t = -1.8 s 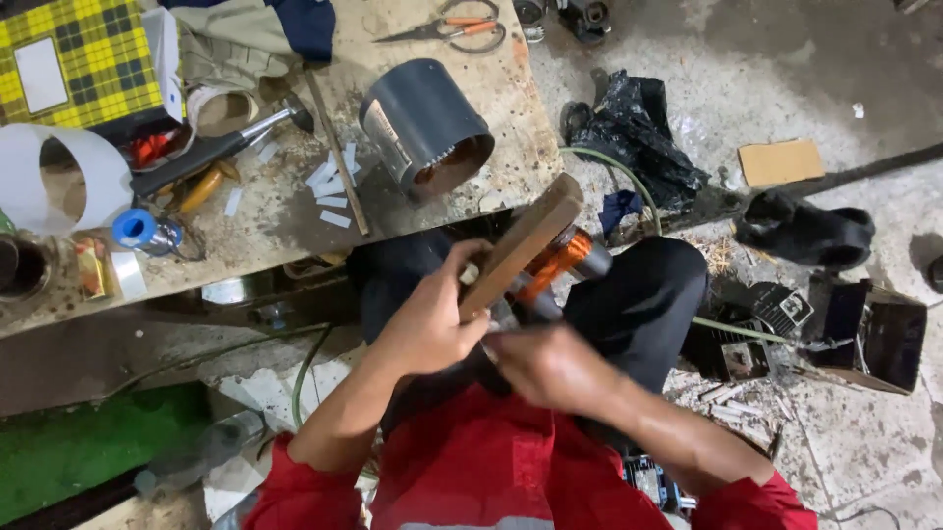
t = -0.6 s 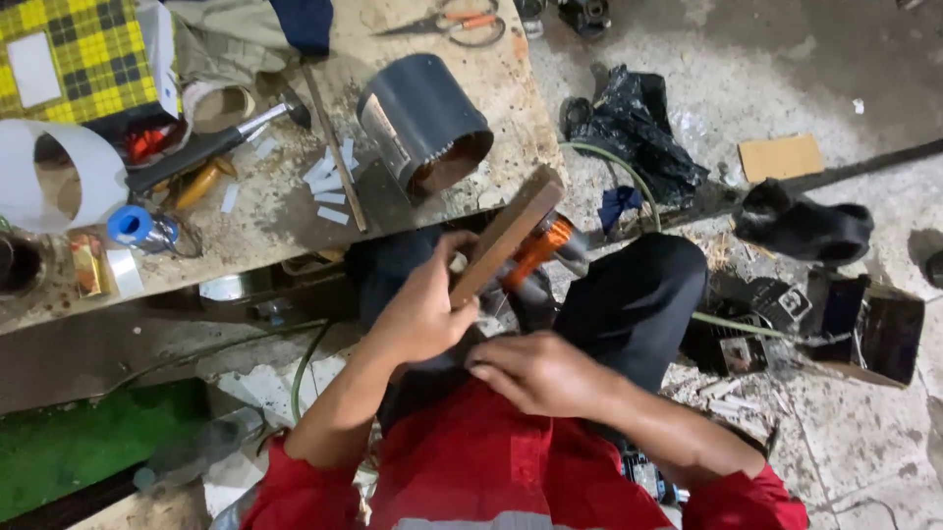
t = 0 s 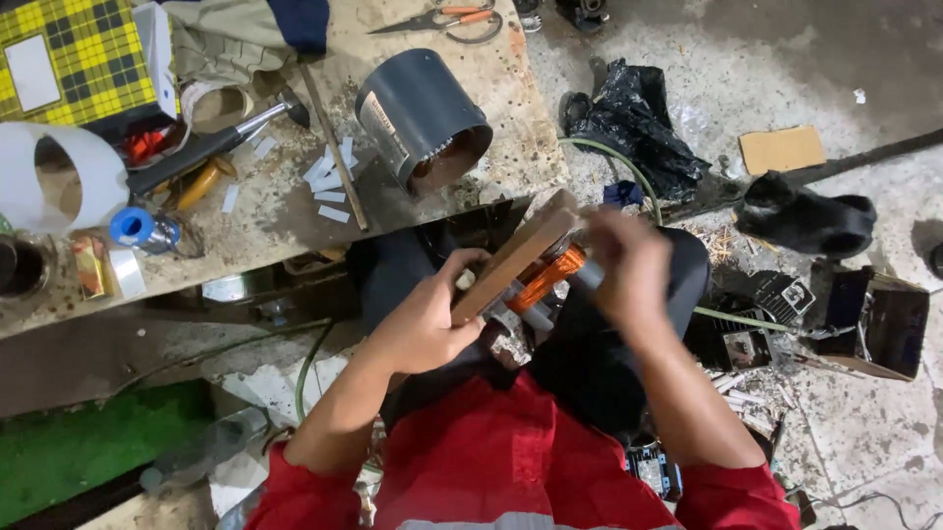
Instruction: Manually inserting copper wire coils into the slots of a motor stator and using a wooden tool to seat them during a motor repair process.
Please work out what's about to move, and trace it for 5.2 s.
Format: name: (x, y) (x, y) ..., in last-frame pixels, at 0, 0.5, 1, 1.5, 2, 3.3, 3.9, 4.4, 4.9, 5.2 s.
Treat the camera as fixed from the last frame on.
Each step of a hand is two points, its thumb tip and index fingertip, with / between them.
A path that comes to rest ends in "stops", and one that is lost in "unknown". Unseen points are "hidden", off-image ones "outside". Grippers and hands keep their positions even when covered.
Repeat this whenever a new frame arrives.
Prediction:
wooden coil winding jig: (514, 262) (501, 245) (509, 265) (509, 255) (508, 245) (498, 240) (509, 256) (513, 256) (506, 243) (507, 260)
copper wire coil: (547, 278) (532, 260) (543, 280) (543, 264) (541, 258) (527, 245) (537, 271) (545, 271) (541, 254) (542, 274)
right hand: (559, 269)/(549, 258) (521, 321)/(521, 317) (570, 234)/(566, 234) (558, 249)/(559, 247) (520, 310)/(518, 295) (505, 337)/(497, 333) (576, 268)/(566, 267) (575, 235)/(562, 237) (511, 314)/(506, 297) (560, 264)/(557, 249)

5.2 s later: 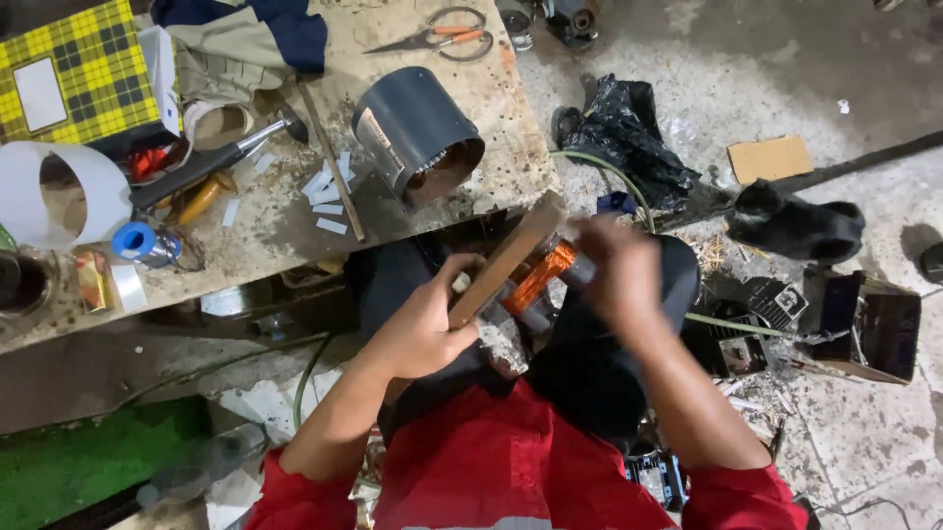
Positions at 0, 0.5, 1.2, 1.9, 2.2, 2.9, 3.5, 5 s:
wooden coil winding jig: (505, 264) (510, 247) (511, 256) (506, 264) (505, 254) (500, 246) (509, 269) (490, 250)
copper wire coil: (539, 277) (542, 258) (547, 270) (536, 276) (535, 266) (533, 254) (541, 284) (517, 259)
left hand: (475, 322)/(481, 265) (479, 322)/(485, 258) (482, 318)/(488, 262) (470, 325)/(476, 269) (472, 320)/(478, 259) (475, 312)/(477, 252) (468, 328)/(475, 269) (467, 315)/(463, 258)
right hand: (557, 267)/(553, 253) (519, 334)/(505, 326) (548, 301)/(536, 277) (558, 267)/(554, 268) (539, 307)/(530, 306) (509, 346)/(500, 338) (557, 266)/(549, 258) (547, 313)/(546, 317)

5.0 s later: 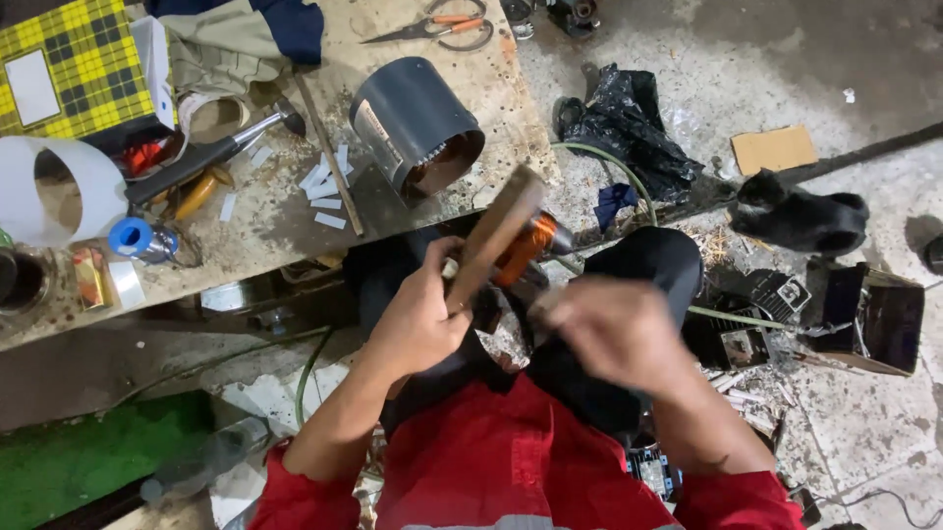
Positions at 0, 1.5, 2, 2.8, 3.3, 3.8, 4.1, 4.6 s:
wooden coil winding jig: (495, 243) (503, 237) (497, 239) (513, 244) (514, 258) (506, 252) (503, 261) (497, 254)
copper wire coil: (523, 252) (538, 244) (528, 244) (542, 258) (544, 275) (539, 265) (536, 276) (532, 264)
right hand: (553, 306)/(552, 310) (511, 352)/(505, 349) (538, 298)/(534, 299) (549, 297)/(546, 300) (574, 254)/(576, 266) (538, 288)/(534, 278) (577, 264)/(575, 258) (528, 287)/(533, 290)

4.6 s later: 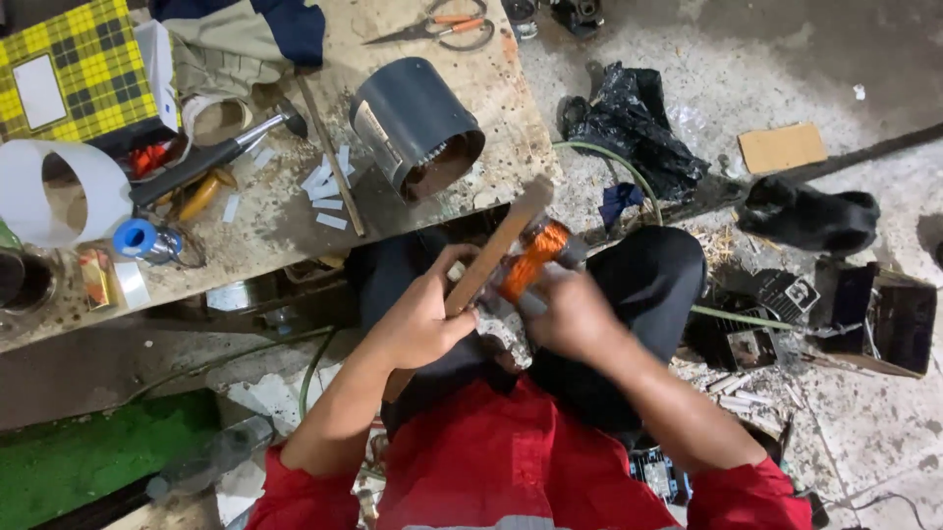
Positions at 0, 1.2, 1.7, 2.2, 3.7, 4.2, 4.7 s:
wooden coil winding jig: (497, 252) (497, 238) (501, 241) (500, 248) (485, 235) (471, 237) (478, 268)
copper wire coil: (532, 261) (530, 248) (530, 251) (529, 259) (498, 191) (466, 190) (470, 217)
left hand: (470, 310)/(475, 259) (467, 302)/(474, 250) (469, 308)/(469, 252) (467, 310)/(470, 255) (513, 254)/(505, 239) (500, 255)/(501, 243) (504, 288)/(507, 263)
right hand: (529, 284)/(535, 287) (505, 310)/(501, 297) (540, 285)/(532, 283) (575, 239)/(572, 231) (531, 269)/(528, 286) (585, 243)/(575, 261) (512, 141)/(522, 138)

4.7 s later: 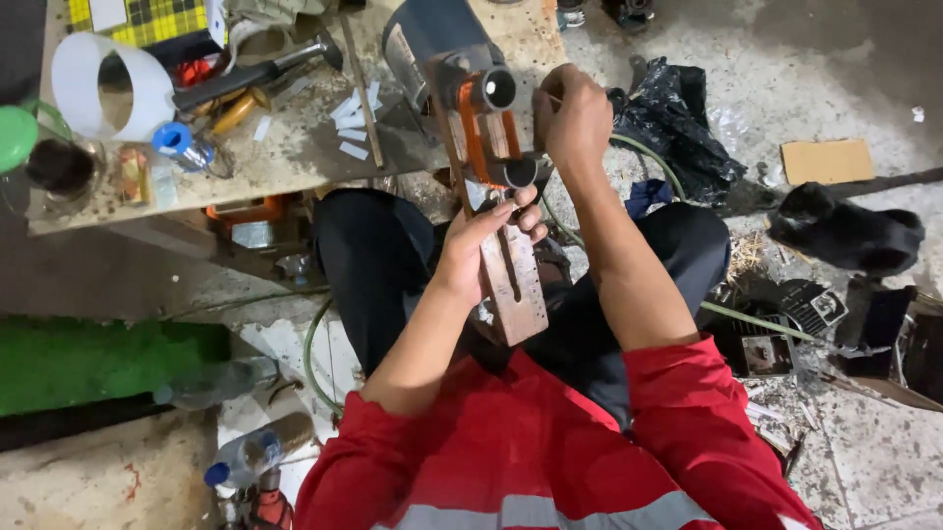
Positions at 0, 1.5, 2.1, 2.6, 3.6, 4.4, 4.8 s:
wooden coil winding jig: (489, 196) (562, 153) (464, 185) (490, 228) (485, 236) stops
copper wire coil: (486, 132) (604, 108) (478, 172) (465, 206) (449, 252) (450, 272) (449, 265)
left hand: (511, 209)/(517, 186) (512, 203)/(518, 194) (516, 244)/(518, 230) (435, 249)/(426, 235) (432, 275)/(413, 256) (428, 277)/(415, 271) (423, 263)/(413, 262)
right hand: (541, 93)/(551, 91) (600, 100)/(610, 64) (477, 201)/(488, 124) (443, 262)/(437, 229) (468, 280)/(481, 245) (464, 285)/(482, 269) (464, 270)/(487, 266)

